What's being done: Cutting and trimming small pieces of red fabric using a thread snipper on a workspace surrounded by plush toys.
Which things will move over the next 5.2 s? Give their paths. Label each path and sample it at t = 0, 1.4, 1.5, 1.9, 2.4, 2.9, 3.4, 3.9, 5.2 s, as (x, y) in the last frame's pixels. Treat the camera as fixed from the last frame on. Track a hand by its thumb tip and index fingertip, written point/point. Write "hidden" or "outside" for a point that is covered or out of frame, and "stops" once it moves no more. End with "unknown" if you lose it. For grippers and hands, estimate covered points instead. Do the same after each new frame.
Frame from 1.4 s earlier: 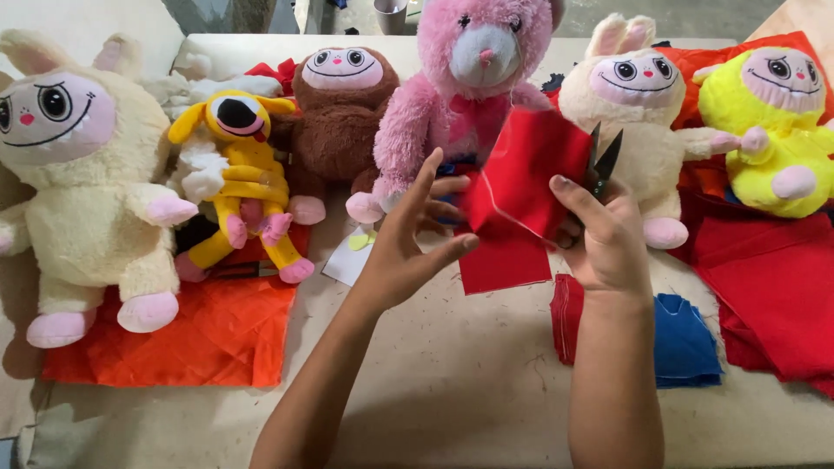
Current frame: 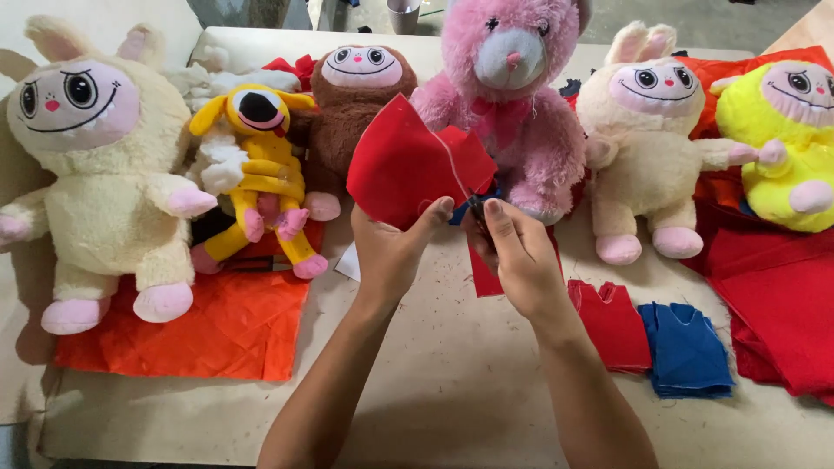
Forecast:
black thread snipper: (477, 216) (481, 217) (480, 217) (481, 218) (484, 218) (488, 211) (494, 207) (504, 210) (506, 214)
red fabric piece with chalk neckline: (404, 167) (411, 169) (411, 170) (411, 169) (416, 174) (420, 178) (427, 182) (439, 188) (445, 190)
red fabric offcut strip: (472, 156) (489, 164) (489, 164) (489, 164) (494, 167) (501, 168) (510, 171) (521, 176) (525, 178)
left hand: (452, 197)/(402, 153) (468, 213)/(423, 163) (467, 213)/(424, 165) (466, 215)/(419, 162) (470, 216)/(425, 160) (476, 226)/(432, 170) (487, 233)/(440, 173) (495, 243)/(458, 185) (490, 253)/(462, 194)
right hand: (494, 195)/(465, 242) (498, 200)/(471, 243) (498, 199)/(473, 245) (496, 198)/(473, 245) (497, 198)/(475, 239) (502, 198)/(475, 236) (512, 194)/(487, 241) (523, 198)/(495, 239) (521, 198)/(499, 234)

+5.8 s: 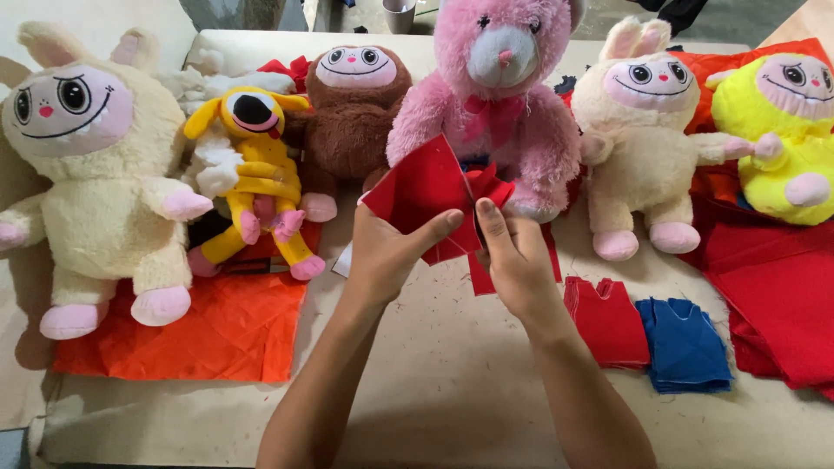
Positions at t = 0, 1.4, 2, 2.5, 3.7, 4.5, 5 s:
black thread snipper: (478, 224) (476, 227) (478, 225) (477, 225) (488, 271) (506, 213) (501, 209)
red fabric piece with chalk neckline: (425, 195) (421, 201) (425, 204) (427, 206) (426, 296) stops
red fabric offcut strip: (490, 188) (490, 187) (491, 187) (490, 189) (484, 251) (446, 231) (456, 227)
left hand: (467, 210)/(433, 172) (459, 200)/(414, 168) (459, 207)/(415, 163) (463, 210)/(421, 162) (473, 306)/(498, 221) (432, 214)/(461, 218) (437, 194)/(461, 184)
right hand: (487, 205)/(480, 252) (487, 195)/(469, 244) (488, 192)/(474, 249) (488, 193)/(472, 241) (495, 251)/(502, 300) (471, 223)/(468, 205) (471, 223)/(465, 211)

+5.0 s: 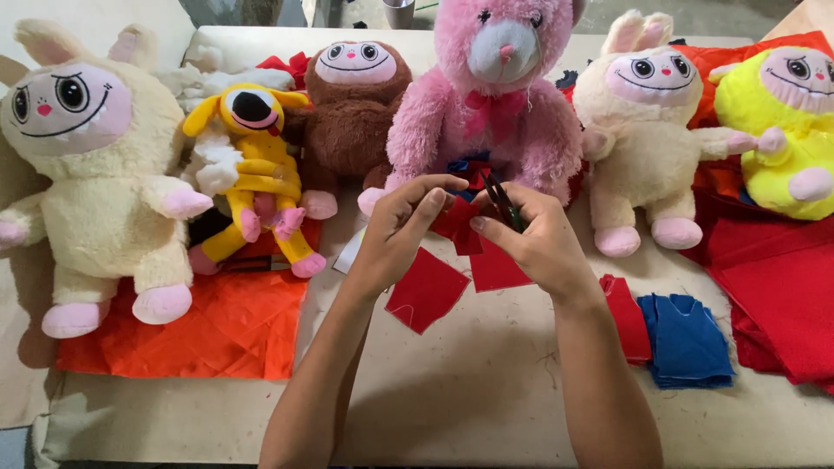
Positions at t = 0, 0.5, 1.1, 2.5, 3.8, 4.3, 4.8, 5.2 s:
red fabric offcut strip: (457, 224) (455, 223) (469, 218) (474, 233) (472, 225) (471, 219) (470, 209) (465, 215)
left hand: (439, 190)/(462, 181) (453, 201)/(453, 206) (484, 236)/(479, 202) (450, 210)/(471, 207) (464, 217)/(473, 205) (468, 220)/(471, 202) stops
right hand: (472, 219)/(466, 207) (465, 226)/(471, 196) (478, 209)/(479, 219) (492, 219)/(482, 217) (480, 208)/(475, 200) (497, 215)/(479, 202) (483, 209)/(474, 200) (481, 216)/(472, 203)

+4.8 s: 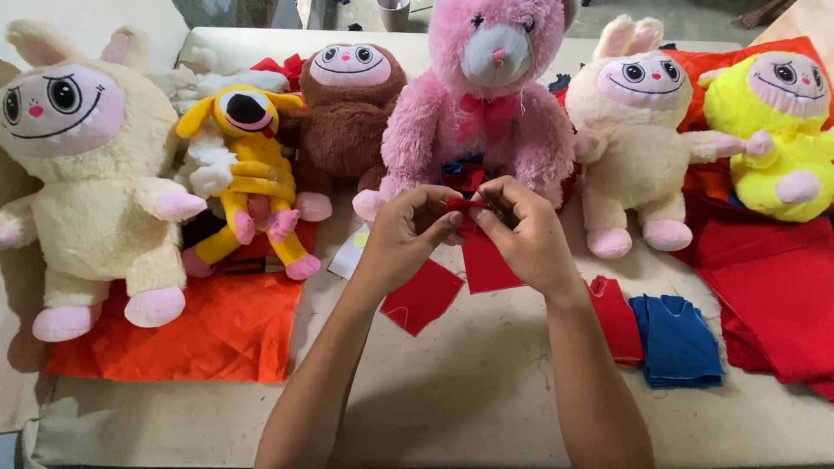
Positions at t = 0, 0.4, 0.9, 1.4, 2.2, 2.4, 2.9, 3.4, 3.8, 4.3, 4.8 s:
black thread snipper: (496, 208) (490, 217) (522, 198) (470, 190) (554, 75) (462, 220) (462, 250) (485, 242) (483, 239) (493, 238) (484, 243)
red fabric piece with chalk neckline: (421, 296) (421, 296) (421, 296) (435, 299) (430, 296) (436, 264) (435, 274) (435, 253) (447, 267) (444, 251) (430, 237)
red fabric offcut strip: (464, 211) (459, 218) (476, 196) (461, 184) hidden hidden hidden hidden hidden hidden hidden
left hand: (463, 217)/(466, 198) (462, 222)/(461, 200) (460, 230)/(459, 207) (434, 266)/(433, 267) (438, 283)/(438, 275) (433, 230)/(430, 239) (438, 254)/(416, 242) (416, 233)/(410, 238) (446, 260)/(440, 229) (410, 229)/(431, 222) (397, 225)/(407, 214)
right hand: (477, 212)/(468, 202) (475, 218)/(466, 205) (490, 198)/(490, 189) (477, 189)/(464, 189) (536, 101)/outside (452, 225)/(438, 207) (436, 271)/(435, 261) (457, 241)/(463, 243) (456, 241)/(458, 237) (461, 231)/(469, 231) (451, 247)/(461, 235)

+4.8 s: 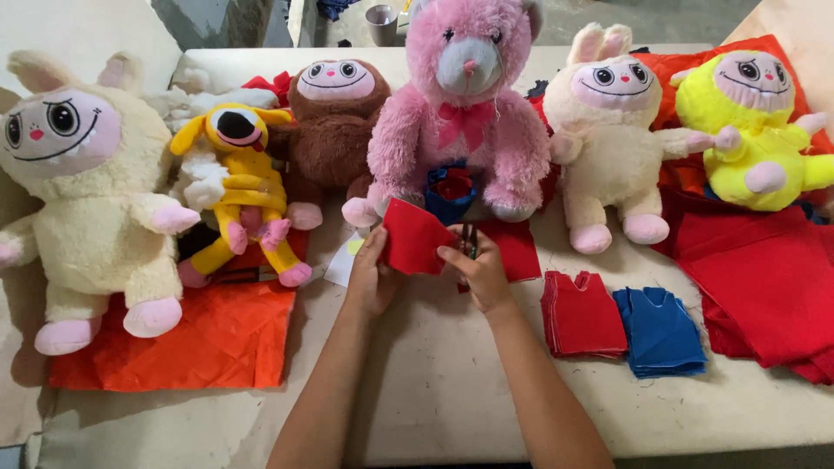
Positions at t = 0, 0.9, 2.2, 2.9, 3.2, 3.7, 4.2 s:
black thread snipper: (469, 242) (471, 243) (440, 250) (440, 246) (431, 253) (436, 247) (436, 242)
left hand: (385, 229)/(394, 218) (432, 261)/(441, 237) (410, 244)/(388, 202) (416, 245)/(395, 207) (410, 242)/(385, 209) (423, 246)/(389, 207) (423, 247)/(385, 209)
right hand: (437, 248)/(447, 236) (444, 239)/(448, 239) (446, 230)/(437, 272) (441, 246)/(430, 262) (430, 250)/(418, 258) (434, 247)/(426, 253) (433, 245)/(426, 249)

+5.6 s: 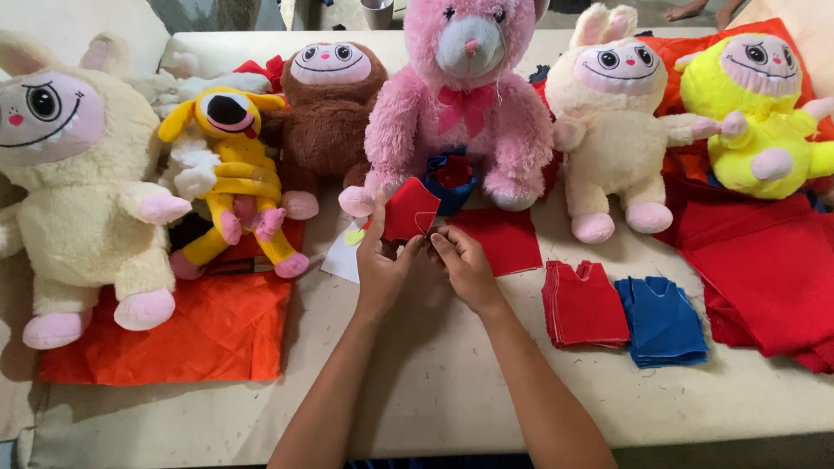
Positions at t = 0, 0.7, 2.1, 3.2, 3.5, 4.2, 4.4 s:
black thread snipper: (435, 233) (435, 234) (436, 234) (469, 231) (474, 233) (466, 239) (475, 237)
red fabric piece with chalk neckline: (409, 211) (409, 211) (414, 209) (401, 212) (429, 241) stops
left hand: (421, 239)/(380, 195) (423, 237)/(381, 193) (429, 239)/(381, 190) (417, 240)/(386, 192) (426, 258)/(423, 216) (428, 251)/(435, 230) (431, 255)/(440, 239)
right hand: (432, 233)/(425, 241) (431, 234)/(424, 241) (434, 232)/(426, 245) (456, 219)/(445, 232) (441, 233)/(452, 237) (435, 236)/(448, 243) (442, 240)/(456, 243)

